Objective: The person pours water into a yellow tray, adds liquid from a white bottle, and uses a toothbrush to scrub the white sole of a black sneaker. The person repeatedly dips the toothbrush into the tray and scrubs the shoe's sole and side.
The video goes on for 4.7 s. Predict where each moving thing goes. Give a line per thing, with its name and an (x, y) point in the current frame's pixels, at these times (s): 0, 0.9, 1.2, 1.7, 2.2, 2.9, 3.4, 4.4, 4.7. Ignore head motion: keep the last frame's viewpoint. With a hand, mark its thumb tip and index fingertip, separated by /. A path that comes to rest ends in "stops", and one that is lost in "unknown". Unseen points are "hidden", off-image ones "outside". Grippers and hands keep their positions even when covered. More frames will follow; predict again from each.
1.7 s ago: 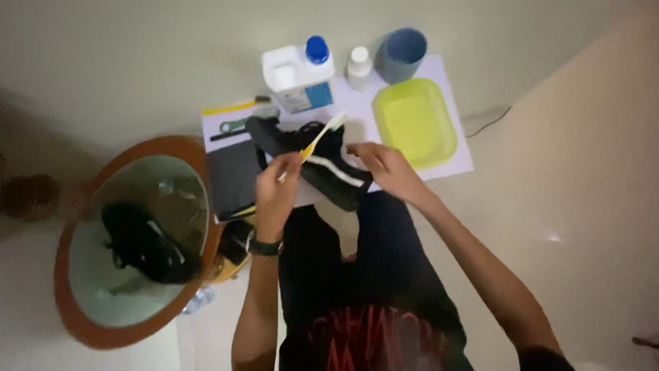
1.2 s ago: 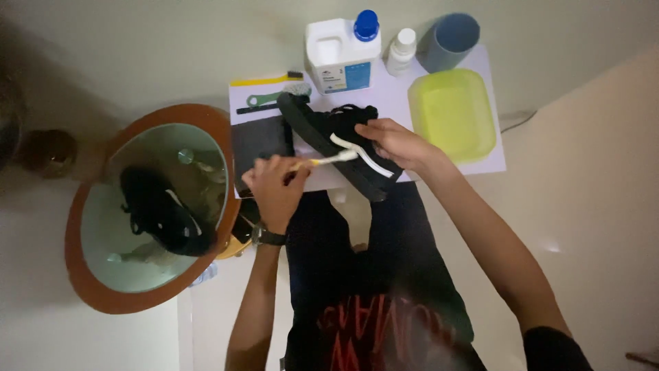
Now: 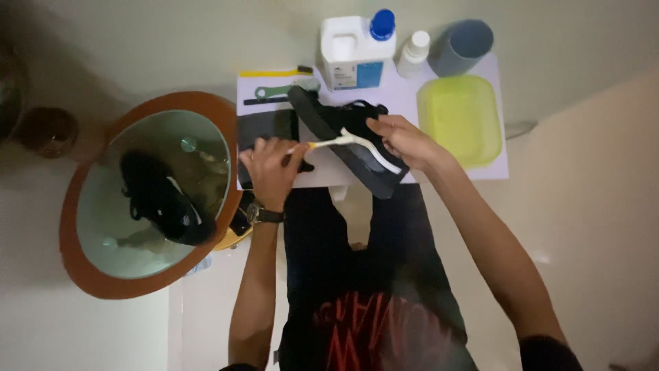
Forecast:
yellow and white toothbrush: (313, 145) (316, 143) (323, 147) (332, 153) (342, 159) (351, 166) (361, 173) (439, 121) (439, 113)
left hand: (310, 147)/(299, 149) (313, 142)/(299, 148) (320, 147)/(303, 150) (325, 154)/(309, 161) (341, 158)/(319, 163) (352, 163)/(332, 168) (365, 166)/(338, 174) (432, 118)/(428, 116) (426, 110)/(421, 115)
right hand: (366, 118)/(373, 136) (379, 159)/(383, 122) (374, 198)/(391, 145) (379, 196)/(410, 142) (378, 199)/(416, 137) (376, 191)/(414, 136) (374, 192)/(413, 137) (492, 151)/(503, 125) (487, 150)/(495, 125)

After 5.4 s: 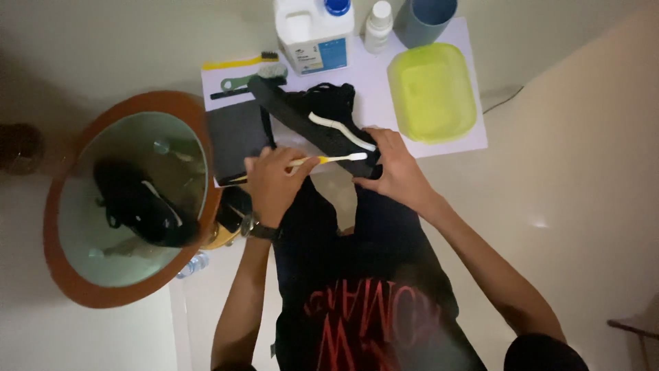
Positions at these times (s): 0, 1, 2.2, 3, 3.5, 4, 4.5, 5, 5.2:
yellow and white toothbrush: (323, 160) (307, 144) (331, 148) (311, 142) (310, 146) (317, 148) (320, 146) (333, 156) (334, 152)
left hand: (322, 161)/(304, 162) (302, 141)/(284, 149) (255, 118)/(277, 113) (299, 136)/(286, 134) (300, 144)/(281, 146) (274, 130)/(265, 137) (297, 139)/(291, 152) (317, 155)/(305, 166) (312, 147)/(300, 159)
right hand: (352, 181)/(364, 130) (350, 182)/(363, 131) (355, 185)/(365, 129) (352, 181)/(364, 129) (352, 182)/(368, 130) (352, 179)/(369, 128) (350, 180)/(366, 129) (350, 180)/(366, 125) (349, 179)/(372, 114)

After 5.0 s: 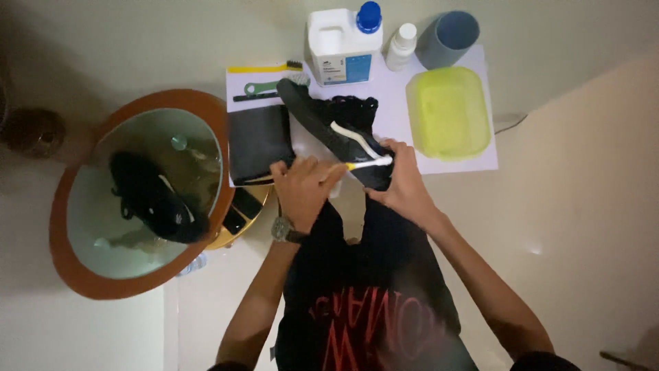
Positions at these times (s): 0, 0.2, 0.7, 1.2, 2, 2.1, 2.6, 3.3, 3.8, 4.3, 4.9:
yellow and white toothbrush: (350, 166) (351, 162) (353, 169) (332, 152) (347, 167) (331, 153) (305, 144) (304, 144) (314, 166) (342, 178) (340, 176)
left hand: (335, 164)/(322, 174) (330, 156)/(317, 167) (339, 165)/(328, 182) (328, 156)/(314, 176) (322, 162)/(314, 176) (322, 161)/(311, 173) (302, 156)/(294, 179) (303, 155)/(286, 176) (310, 166)/(293, 182) (317, 173)/(310, 193) (319, 167)/(310, 193)
right hand: (365, 191)/(384, 138) (364, 190)/(391, 128) (361, 189)/(390, 126) (362, 191)/(391, 127) (363, 188)/(392, 125) (362, 187)/(391, 125) (361, 190)/(387, 132) (359, 192)/(383, 140) (359, 194)/(386, 135) (360, 190)/(391, 125) (362, 191)/(396, 122)

